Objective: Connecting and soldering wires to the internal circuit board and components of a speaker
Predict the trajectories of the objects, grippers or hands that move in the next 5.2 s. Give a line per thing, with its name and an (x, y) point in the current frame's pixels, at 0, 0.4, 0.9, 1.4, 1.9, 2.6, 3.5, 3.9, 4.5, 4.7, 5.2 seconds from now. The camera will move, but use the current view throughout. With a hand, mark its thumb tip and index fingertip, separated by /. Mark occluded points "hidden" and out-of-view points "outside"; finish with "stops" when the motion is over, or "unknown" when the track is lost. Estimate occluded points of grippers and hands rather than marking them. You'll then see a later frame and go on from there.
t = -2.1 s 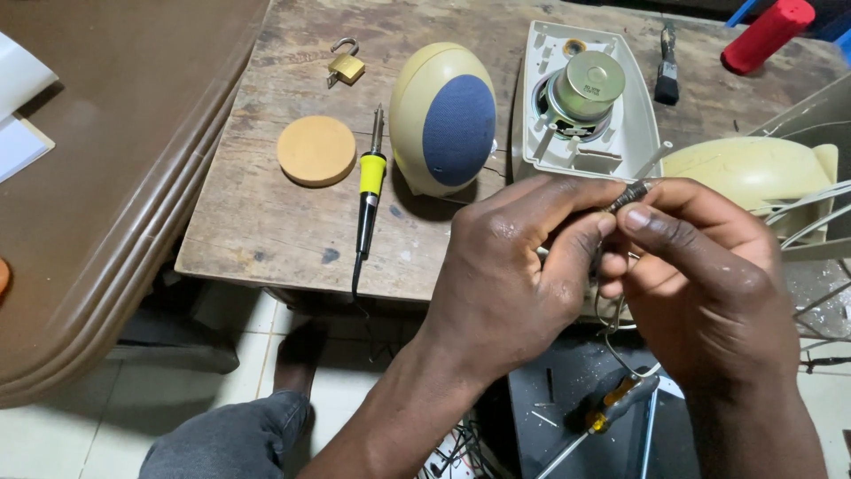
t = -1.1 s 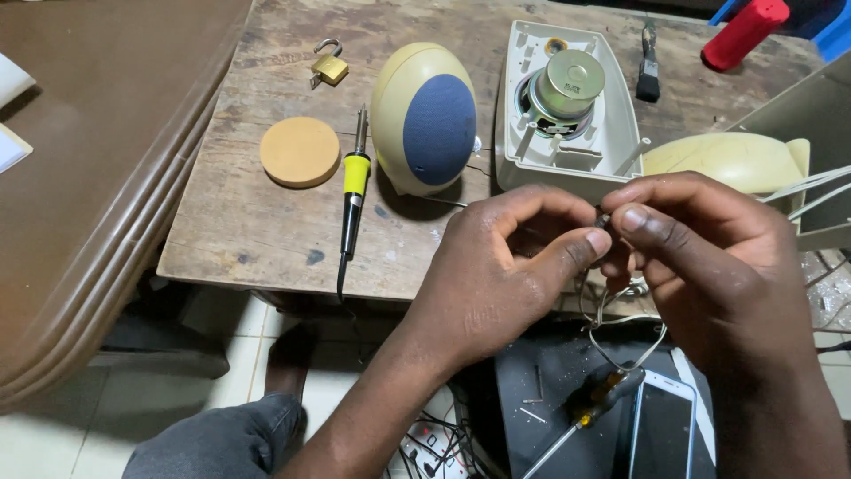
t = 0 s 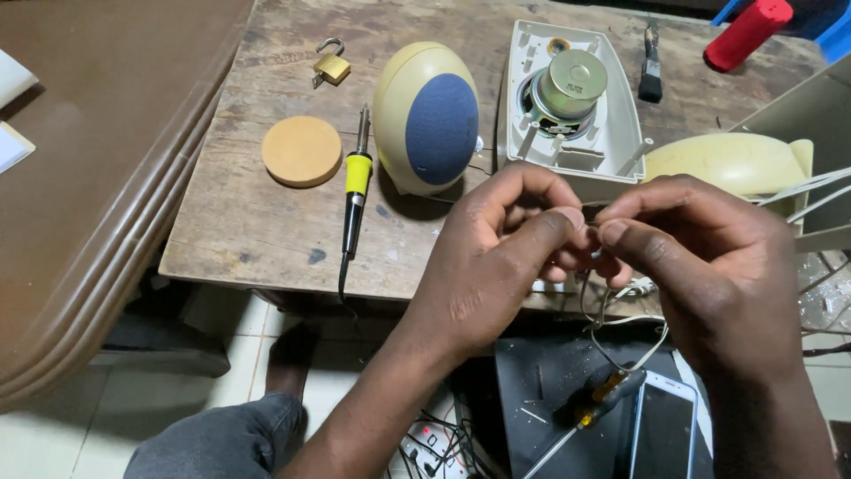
thin speaker wire: (590, 224) (592, 219) (595, 195) (607, 214) (615, 227) (615, 235) (626, 270) (632, 258) (620, 247) (600, 236) (600, 235)
left hand: (575, 219)/(576, 223) (560, 218)/(565, 226) (569, 219)/(571, 235) (578, 240)/(619, 203) (559, 238)/(615, 242) (564, 247)/(613, 265) (579, 276)/(641, 279) (581, 237)/(596, 264) (582, 239)/(590, 256) (569, 246)/(581, 248) (572, 245)/(584, 233)
right hand: (602, 228)/(605, 224) (633, 223)/(629, 219) (680, 203)/(676, 203) (592, 244)/(613, 183) (638, 202)/(621, 248) (623, 213)/(613, 246) (716, 162)/(612, 260) (627, 231)/(617, 209) (649, 234)/(623, 215) (652, 239)/(623, 222) (622, 249)/(614, 240)

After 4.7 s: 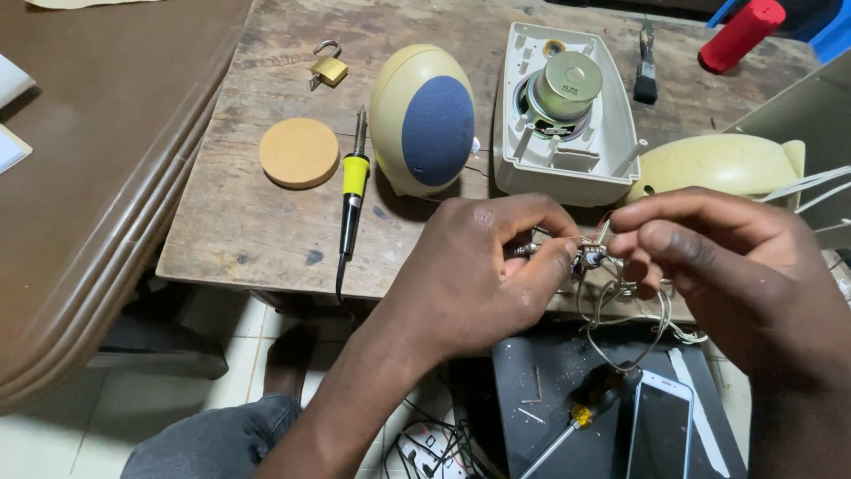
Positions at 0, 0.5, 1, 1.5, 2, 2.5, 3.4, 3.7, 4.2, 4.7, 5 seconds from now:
thin speaker wire: (596, 236) (596, 234) (606, 225) (603, 221) (617, 230) (619, 236) (600, 222) (594, 224) (591, 238) (590, 230) (589, 227)
left hand: (566, 245)/(578, 247) (568, 244)/(580, 233) (575, 237)/(590, 236) (572, 231)/(586, 236) (590, 250)/(599, 248) (601, 261)/(616, 245) (575, 237)/(580, 247) (578, 239)/(579, 253) (582, 259)/(554, 272) (571, 242)/(560, 252) (572, 245)/(564, 252)
right hand: (647, 239)/(618, 221) (618, 248)/(610, 239) (642, 226)/(634, 229) (629, 242)/(619, 216) (643, 233)/(633, 229) (649, 233)/(635, 236) (613, 221)/(628, 198) (608, 215)/(623, 205) (609, 224)/(618, 222) (600, 236)/(607, 212) (606, 226)/(614, 219)

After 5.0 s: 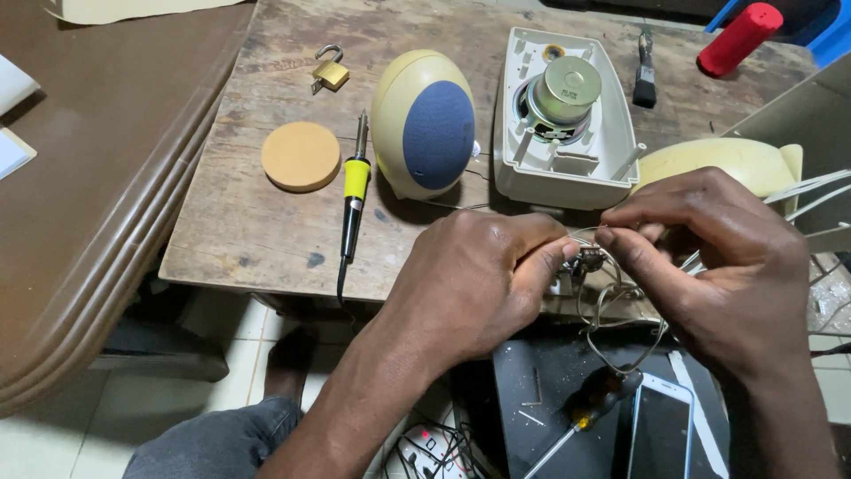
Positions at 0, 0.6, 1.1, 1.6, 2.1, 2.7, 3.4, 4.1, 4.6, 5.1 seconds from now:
thin speaker wire: (586, 230) (596, 237) (589, 225) (592, 227) (602, 218) (596, 209) (597, 221) (614, 220) (612, 224) (587, 234)
left hand: (570, 248)/(562, 255) (579, 257)/(569, 267) (575, 240)/(557, 256) (574, 244)/(543, 260) (574, 239)/(563, 251) (571, 228)/(560, 241) (568, 234)/(544, 253) (597, 258)/(592, 216) (596, 245)/(598, 252) (575, 243)/(575, 245)
right hand: (603, 230)/(611, 222) (605, 226)/(623, 207) (618, 234)/(604, 226) (629, 223)/(608, 224) (671, 204)/(663, 215) (653, 229)/(644, 197) (665, 225)/(644, 224) (638, 213)/(634, 209) (632, 213)/(634, 206) (599, 234)/(596, 229)

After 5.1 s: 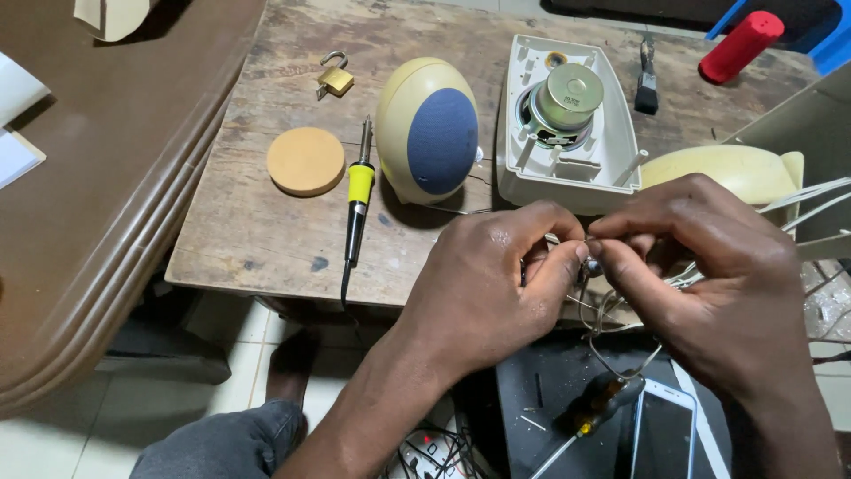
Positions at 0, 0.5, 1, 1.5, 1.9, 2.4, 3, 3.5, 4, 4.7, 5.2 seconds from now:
right hand: (600, 240)/(597, 235) (591, 250)/(597, 249) (596, 236)/(600, 244) (592, 243)/(594, 251) (585, 252)/(580, 245) (590, 257)/(593, 262) (599, 251)/(599, 234) (605, 254)/(603, 245) (605, 260)/(603, 237) (603, 238)/(606, 236) (585, 252)/(593, 235)

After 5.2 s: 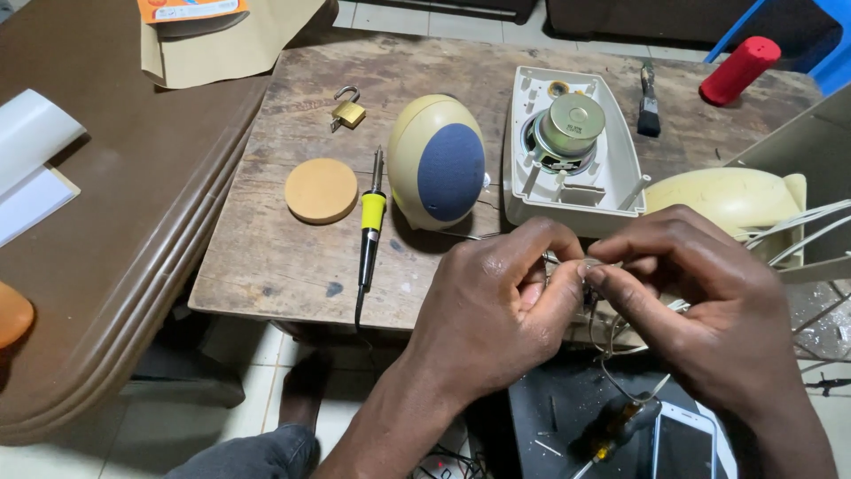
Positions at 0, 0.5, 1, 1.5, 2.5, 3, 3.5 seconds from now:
left hand: (580, 267)/(572, 276) (584, 275)/(579, 281) (573, 273)/(572, 274) (575, 281)/(571, 274) (573, 278)/(572, 278) (570, 276)/(569, 277) (564, 263)/(565, 260)
right hand: (590, 276)/(597, 259) (596, 274)/(595, 260) (588, 273)/(597, 265) (592, 289)/(596, 279) (602, 281)/(610, 282) (604, 275)/(609, 280) (595, 277)/(602, 259)

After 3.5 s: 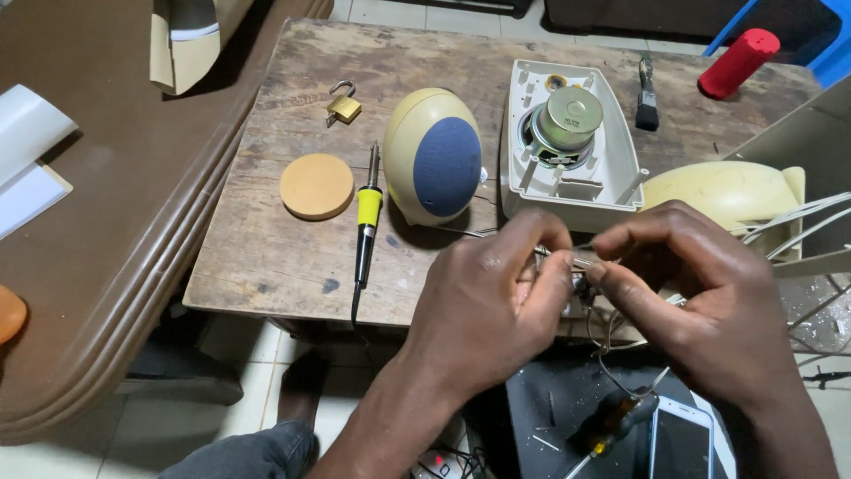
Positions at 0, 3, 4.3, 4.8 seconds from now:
cream egg-shaped speaker with blue grille: (432, 156) (450, 168) (448, 244) (482, 251)
thin speaker wire: (582, 262) (454, 341) hidden hidden
left hand: (561, 258)/(563, 255) (435, 155)/(406, 121) (418, 254)/(414, 175) (497, 277)/(462, 176)
right hand: (592, 272)/(600, 254) (474, 349)/(515, 351) (495, 316)/(513, 214) (481, 312)/(526, 213)

